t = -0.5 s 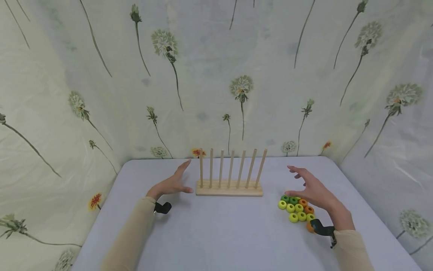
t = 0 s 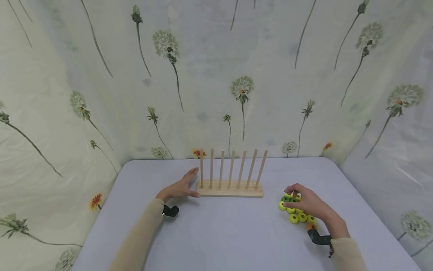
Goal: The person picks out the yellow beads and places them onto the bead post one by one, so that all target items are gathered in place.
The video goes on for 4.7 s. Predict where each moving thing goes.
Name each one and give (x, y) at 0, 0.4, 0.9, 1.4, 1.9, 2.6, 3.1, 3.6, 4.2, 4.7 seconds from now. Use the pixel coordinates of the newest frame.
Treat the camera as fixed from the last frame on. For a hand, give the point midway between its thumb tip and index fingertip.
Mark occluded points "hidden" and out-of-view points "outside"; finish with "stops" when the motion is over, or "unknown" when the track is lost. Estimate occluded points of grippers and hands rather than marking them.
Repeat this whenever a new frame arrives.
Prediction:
yellow bead: (282, 205) (282, 205) (282, 205) (282, 205) (281, 206) (280, 205) (281, 202) (281, 198) (280, 197) (276, 191)
right hand: (289, 196) (288, 202) (288, 203) (288, 203) (286, 203) (284, 203) (285, 200) (286, 197) (286, 195) (281, 190)

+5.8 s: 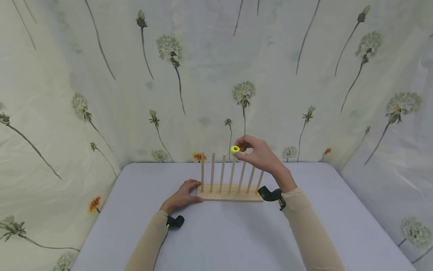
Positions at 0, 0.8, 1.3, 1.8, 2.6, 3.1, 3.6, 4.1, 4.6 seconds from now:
yellow bead: (235, 150) (208, 148) (203, 151) (202, 151) (202, 156) (202, 190) stops
right hand: (242, 151) (216, 149) (211, 152) (211, 152) (210, 155) (210, 155) (210, 155) (210, 152) (215, 154)

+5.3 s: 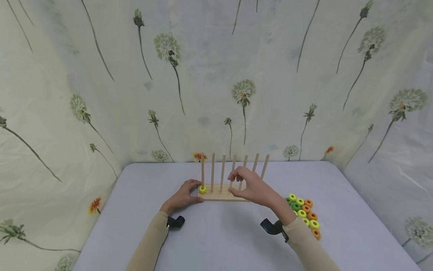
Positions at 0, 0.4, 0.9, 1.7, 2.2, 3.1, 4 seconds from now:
right hand: (238, 184) (256, 196) (282, 203) (323, 215) (321, 219) stops

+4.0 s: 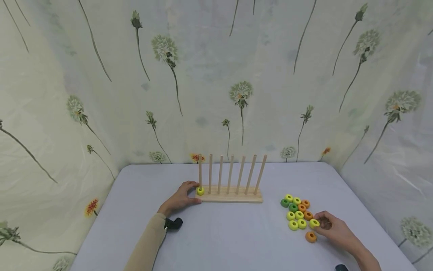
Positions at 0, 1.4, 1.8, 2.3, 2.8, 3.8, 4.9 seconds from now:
yellow bead: (314, 224) (289, 207) (268, 200) (244, 191) (229, 176) (213, 152) (201, 152)
right hand: (317, 220) (294, 204) (273, 199) (251, 191) (237, 176) (222, 153) (210, 153)

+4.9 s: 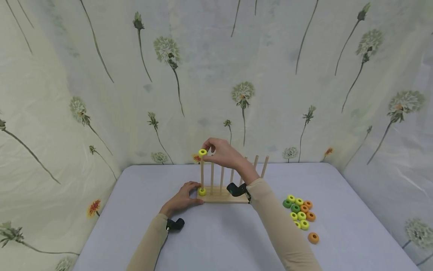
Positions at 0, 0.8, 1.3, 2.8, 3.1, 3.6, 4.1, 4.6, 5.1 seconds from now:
yellow bead: (202, 153) (201, 155) (202, 188) stops
right hand: (212, 154) (211, 156) (211, 156) (228, 191) (238, 200) (267, 207) (290, 210) (301, 219) (301, 221)

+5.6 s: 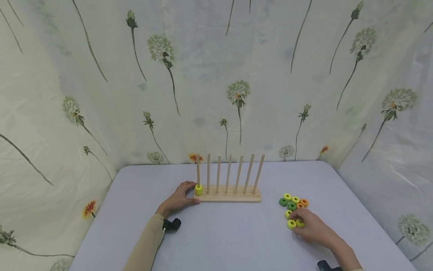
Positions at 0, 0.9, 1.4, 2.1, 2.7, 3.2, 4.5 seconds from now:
yellow bead: (291, 224) (291, 223) (292, 219) (277, 210) (248, 199) (231, 183) (203, 151)
right hand: (296, 222) (296, 220) (296, 216) (282, 207) (253, 197) (238, 183) (212, 151)

